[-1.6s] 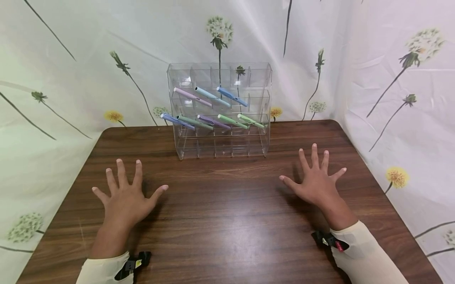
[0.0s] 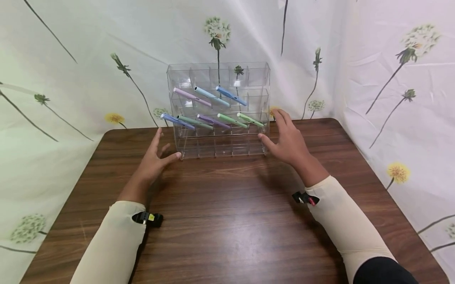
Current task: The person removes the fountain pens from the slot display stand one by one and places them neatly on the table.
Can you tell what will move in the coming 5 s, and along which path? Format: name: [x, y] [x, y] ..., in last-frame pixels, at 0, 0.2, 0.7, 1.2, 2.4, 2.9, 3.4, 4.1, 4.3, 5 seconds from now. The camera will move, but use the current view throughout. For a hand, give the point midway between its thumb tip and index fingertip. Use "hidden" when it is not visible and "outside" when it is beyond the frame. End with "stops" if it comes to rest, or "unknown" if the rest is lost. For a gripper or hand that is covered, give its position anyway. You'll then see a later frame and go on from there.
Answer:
pale green fountain pen: [250, 120] [250, 120] [250, 120] [250, 120] [251, 115] [252, 110] [243, 118] [227, 142] [222, 153] [211, 170]
left hand: [160, 139] [163, 136] [168, 137] stops
right hand: [256, 122] [250, 121] [240, 119] [237, 119] [239, 113] [239, 109] [232, 117] [216, 142] [210, 147] [198, 156]

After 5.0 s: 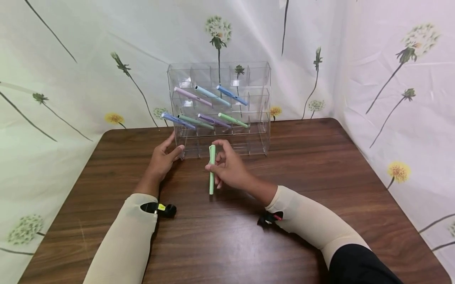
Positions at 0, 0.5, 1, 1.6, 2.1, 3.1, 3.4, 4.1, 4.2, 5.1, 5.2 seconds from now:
pale green fountain pen: [212, 170] [202, 178] [197, 183] [197, 188] stops
right hand: [199, 155] [191, 164] [186, 170] [185, 176] [186, 173] [206, 142] [212, 130] [219, 118] stops

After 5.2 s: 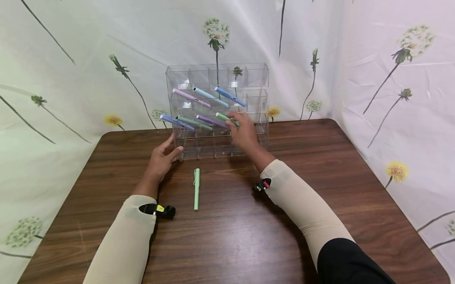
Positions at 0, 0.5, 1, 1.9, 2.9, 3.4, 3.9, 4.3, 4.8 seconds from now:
mint green fountain pen: [230, 121] [230, 119] [231, 116] [233, 108] [226, 116] [220, 138] [214, 156] [210, 172] [208, 180]
right hand: [217, 119] [218, 118] [220, 114] [223, 106] [216, 109] [211, 121] [204, 141] [199, 159] [196, 167]

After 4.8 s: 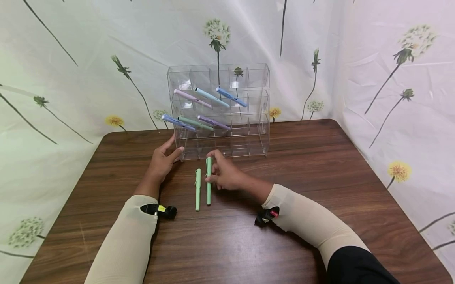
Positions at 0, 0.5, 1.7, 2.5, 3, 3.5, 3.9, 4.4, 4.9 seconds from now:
right hand: [197, 167] [196, 170] [194, 176] [194, 170] [193, 159] [201, 135] [204, 126] [203, 124] [202, 122]

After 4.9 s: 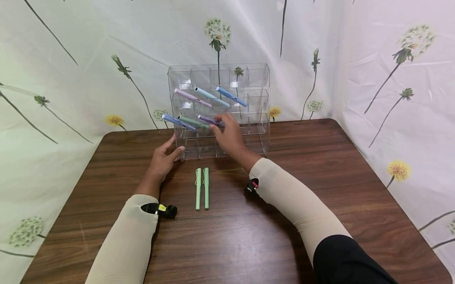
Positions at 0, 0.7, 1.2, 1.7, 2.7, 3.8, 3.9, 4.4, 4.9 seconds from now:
purple fountain pen: [214, 122] [215, 120] [213, 113] [214, 114] [215, 162] [213, 182] [213, 183] [213, 186] [212, 188]
right hand: [203, 122] [202, 119] [201, 112] [201, 114] [200, 149] [201, 171] [201, 171] [201, 175] [201, 177]

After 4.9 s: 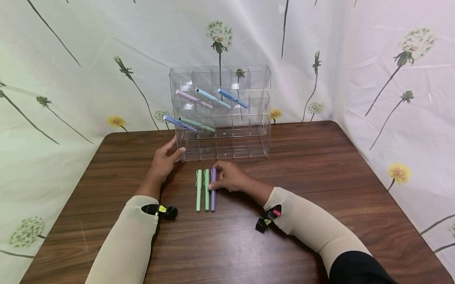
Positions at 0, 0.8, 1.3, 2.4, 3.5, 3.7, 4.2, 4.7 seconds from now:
right hand: [202, 178] [202, 177] [202, 176] [197, 154] [190, 125] [189, 125] [186, 124] [182, 122]

